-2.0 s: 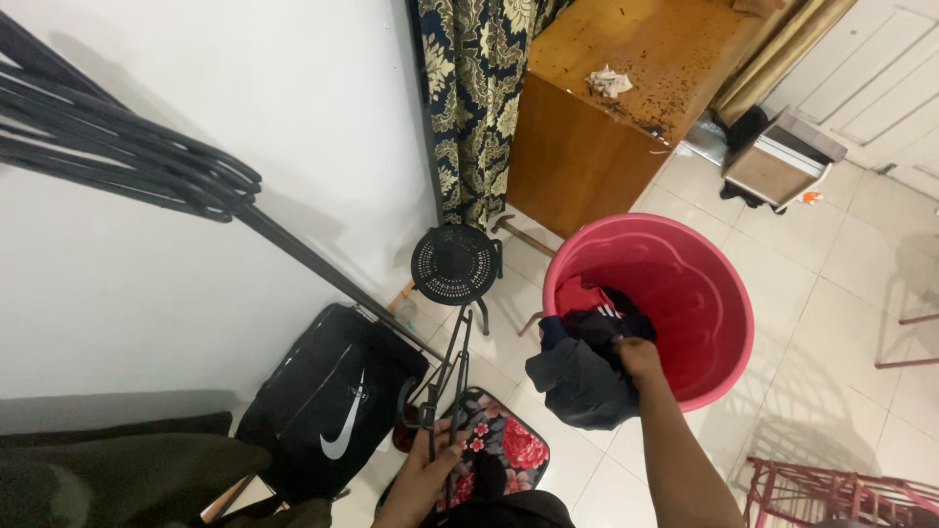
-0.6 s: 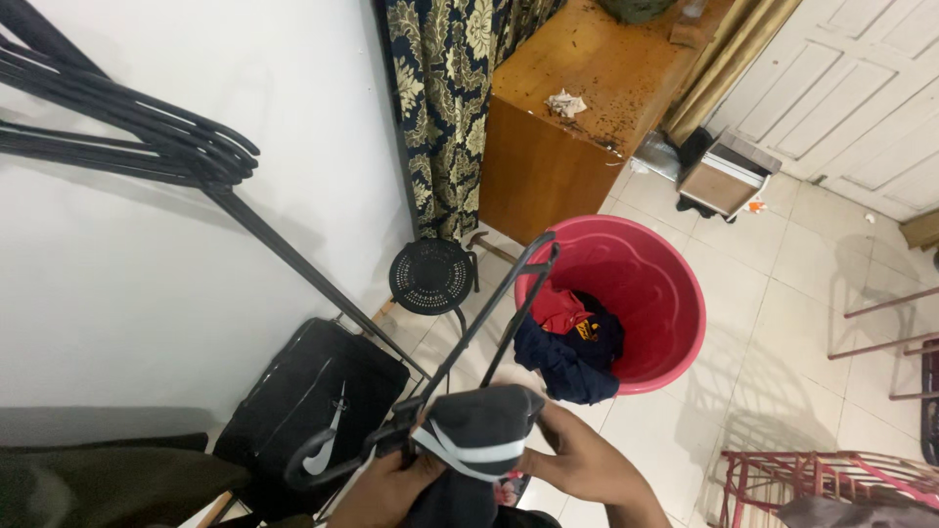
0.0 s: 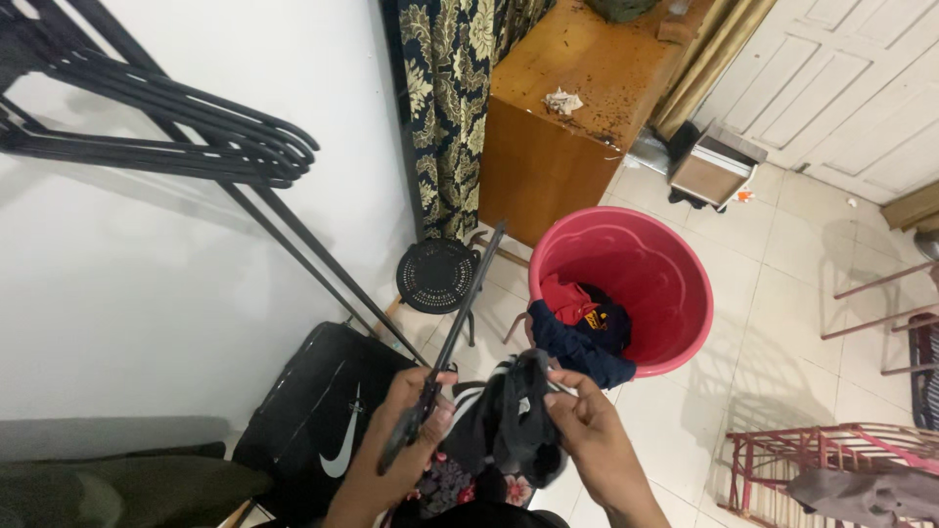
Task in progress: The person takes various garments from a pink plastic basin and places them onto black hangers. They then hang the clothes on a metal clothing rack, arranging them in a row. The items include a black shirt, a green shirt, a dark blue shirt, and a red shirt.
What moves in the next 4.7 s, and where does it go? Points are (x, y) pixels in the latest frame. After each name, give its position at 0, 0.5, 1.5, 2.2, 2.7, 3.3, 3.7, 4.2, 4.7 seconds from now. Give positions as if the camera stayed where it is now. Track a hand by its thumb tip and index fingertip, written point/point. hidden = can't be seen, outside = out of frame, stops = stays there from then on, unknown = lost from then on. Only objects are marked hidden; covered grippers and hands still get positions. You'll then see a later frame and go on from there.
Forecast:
black shirt with white stripes: (506, 425) (448, 459) (426, 480) (432, 520) outside outside outside outside outside
black plastic hanger: (445, 359) (430, 489) (344, 525) outside outside outside outside outside outside
left hand: (450, 405)/(446, 382) (368, 478)/(404, 494) (415, 491)/(419, 472) (373, 484)/(398, 481) outside outside outside outside outside
right hand: (553, 399)/(548, 388) (622, 438)/(514, 467) outside/(448, 526) outside outside outside outside outside outside/(352, 483)

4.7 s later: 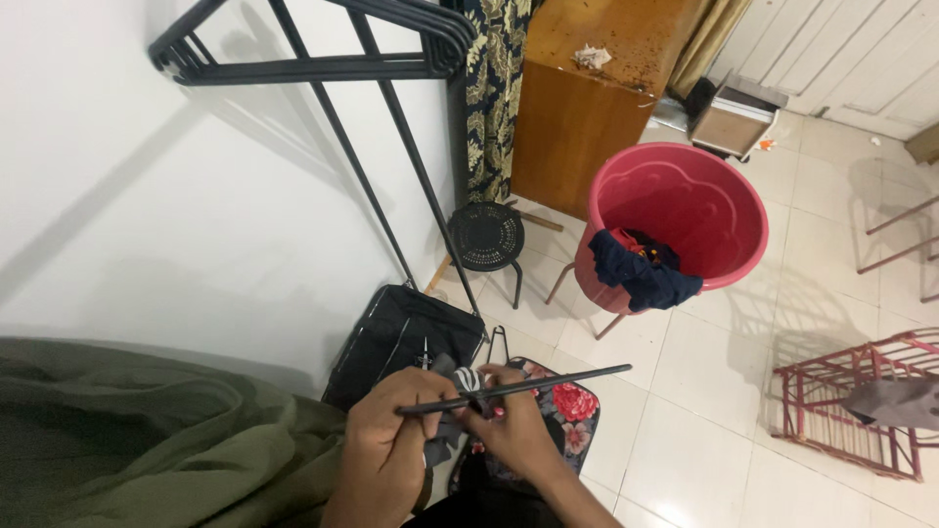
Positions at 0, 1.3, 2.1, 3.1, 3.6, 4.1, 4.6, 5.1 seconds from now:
black shirt with white stripes: (458, 403) (528, 338) (572, 337) (594, 293) (608, 272) (616, 295) (621, 294) (638, 286)
black plastic hanger: (491, 392) (516, 336) (574, 323) (652, 254) (669, 242) (665, 259) (694, 259) (669, 250)
left hand: (426, 404)/(424, 429) (481, 324)/(499, 325) (521, 273)/(519, 278) (501, 281)/(499, 270) (513, 242)/(502, 248) (522, 238)/(519, 240) (519, 248)/(516, 250) (596, 251)/(577, 242)
right hand: (476, 410)/(484, 373) (631, 322)/(625, 318) (639, 331)/(636, 325) (706, 277)/(688, 276) (725, 270)/(711, 264) (736, 291)/(714, 276) (754, 290)/(725, 269) (731, 286)/(705, 268)

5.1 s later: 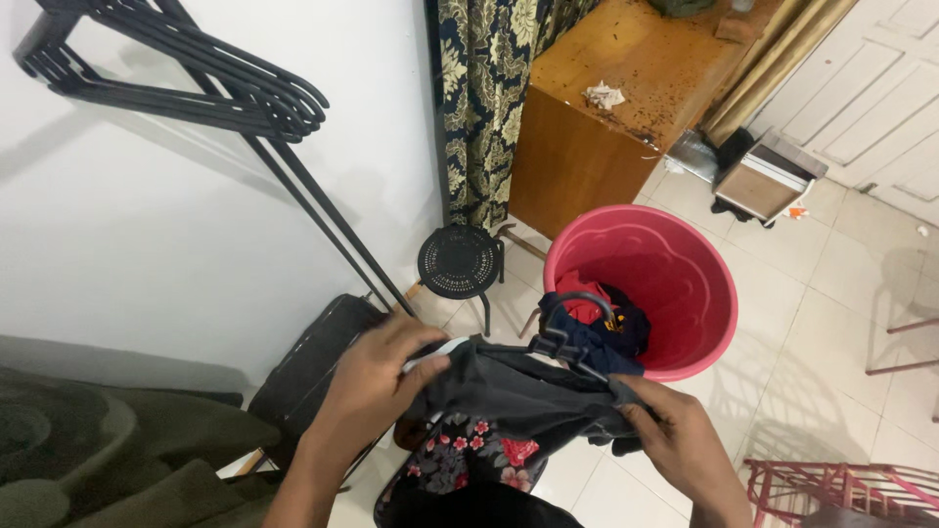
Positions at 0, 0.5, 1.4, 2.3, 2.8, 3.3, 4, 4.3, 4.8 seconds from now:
black shirt with white stripes: (506, 393) (502, 411) (403, 365) (162, 432) outside outside outside stops
black plastic hanger: (550, 359) (538, 366) (368, 326) (16, 384) outside outside outside stops
black plastic hanger: hidden hidden hidden hidden hidden hidden hidden outside (88, 59)
left hand: (445, 357)/(438, 338) (456, 392)/(449, 388) (300, 406)/(318, 415) (127, 490)/(127, 496) outside outside outside (94, 504)/(93, 484) (171, 430)/(160, 408)
right hand: (623, 407)/(604, 378) (568, 382)/(579, 338) (472, 368)/(485, 315) (194, 479)/(161, 435) outside outside outside (127, 141)/(110, 116) (227, 85)/(213, 60)

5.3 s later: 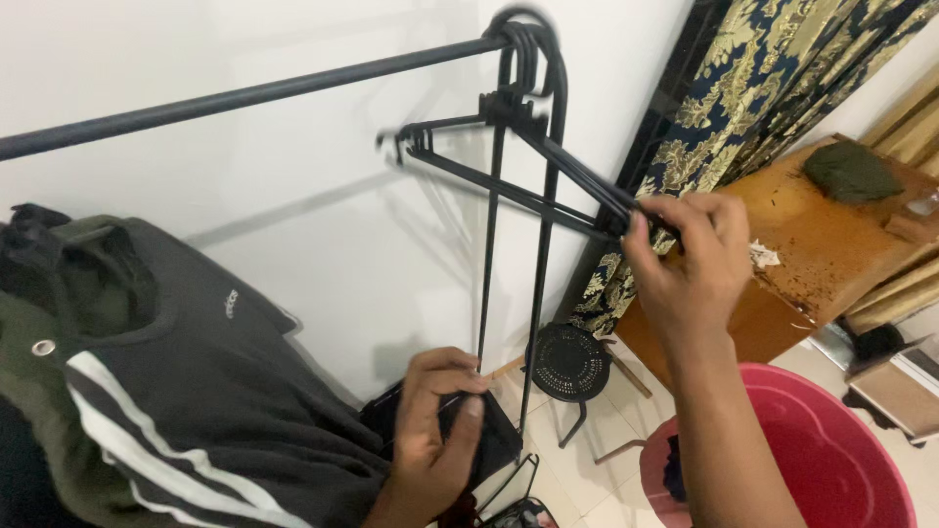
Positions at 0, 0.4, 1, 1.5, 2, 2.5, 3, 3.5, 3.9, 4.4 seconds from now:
navy shirt with yellow print: (675, 469) (675, 469) (675, 469) (738, 496) (816, 459) (734, 497) outside outside outside outside
black plastic hanger: (521, 158) (552, 336) (652, 430) (660, 445) (665, 411) (646, 403) (654, 450) (575, 436) (572, 472) outside
left hand: (473, 400)/(475, 386) (462, 341)/(450, 324) (601, 439)/(604, 459) (614, 456)/(617, 479) (628, 442)/(621, 462) (663, 481)/(658, 468) outside/(596, 516) (563, 513)/(548, 498) (512, 504)/outside (500, 490)/outside
right hand: (638, 213)/(654, 203) (686, 344)/(704, 335) (839, 469)/(844, 463) (720, 517)/outside (811, 492)/(804, 481) outside outside outside outside/(596, 511) outside

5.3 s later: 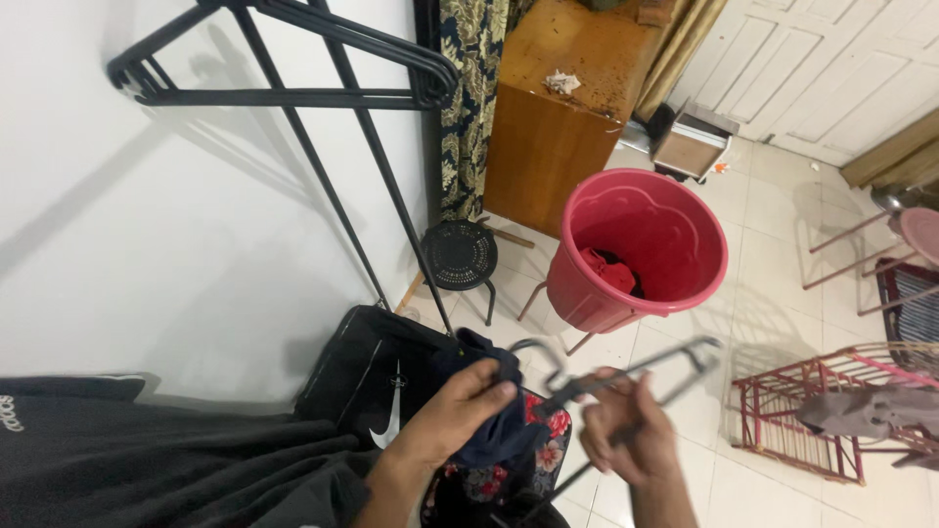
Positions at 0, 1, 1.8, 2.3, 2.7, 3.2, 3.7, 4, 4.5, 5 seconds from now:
navy shirt with yellow print: (491, 403) (484, 421) (573, 381) (638, 362) (609, 355) (639, 318) (632, 331) (582, 351) (611, 341) (600, 364)
black plastic hanger: (594, 418) (603, 362) (627, 325) (701, 277) (737, 295) (683, 333) (703, 306) (630, 297) (590, 310) (583, 334)
left hand: (507, 383)/(519, 376) (437, 369)/(436, 334) (573, 398)/(552, 365) (600, 343)/(596, 342) (601, 299)/(603, 308) (635, 296)/(624, 298) (681, 278)/(648, 284) (631, 282)/(601, 276) (602, 314)/(578, 303) (521, 294)/(508, 276)
right hand: (653, 379)/(609, 367) (571, 402)/(601, 345) (633, 374)/(624, 315) (691, 329)/(696, 268) (828, 297)/(759, 272) (820, 361)/(749, 327) (646, 347)/(652, 304) (627, 358)/(617, 351) (669, 335)/(663, 301) (665, 364)/(654, 354)

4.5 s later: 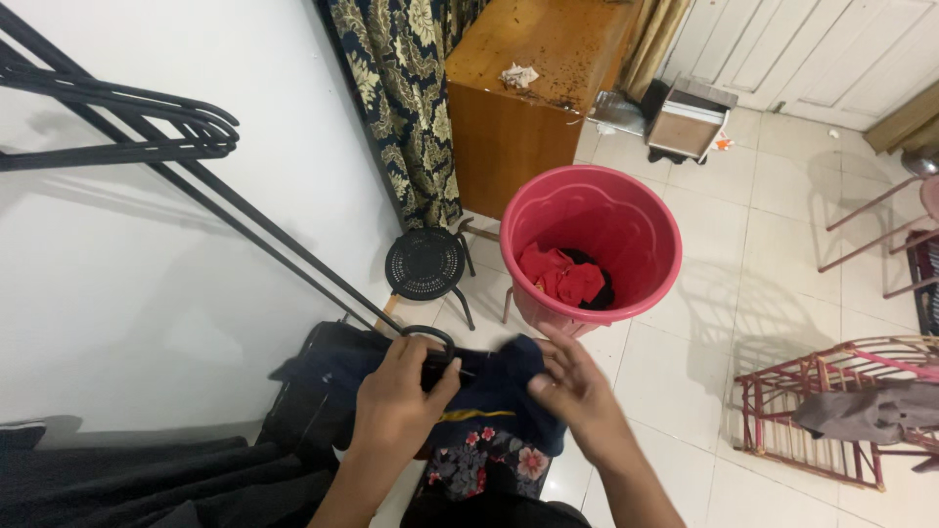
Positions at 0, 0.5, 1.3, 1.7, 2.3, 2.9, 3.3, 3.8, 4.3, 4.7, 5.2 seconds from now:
navy shirt with yellow print: (469, 393) (466, 415) (494, 409) (456, 424) (355, 451) outside outside outside outside outside outside
black plastic hanger: (448, 359) (448, 383) (497, 372) (458, 391) (307, 400) outside outside outside outside outside outside
left hand: (457, 364)/(437, 350) (371, 346)/(364, 323) (412, 410)/(410, 393) (378, 416)/(370, 400) (219, 428)/(146, 385) outside outside outside outside outside outside
right hand: (534, 383)/(534, 342) (545, 409)/(535, 397) (586, 390)/(572, 378) (538, 406)/(535, 392) (429, 426)/(424, 428) (61, 501)/(46, 502) outside outside outside outside outside

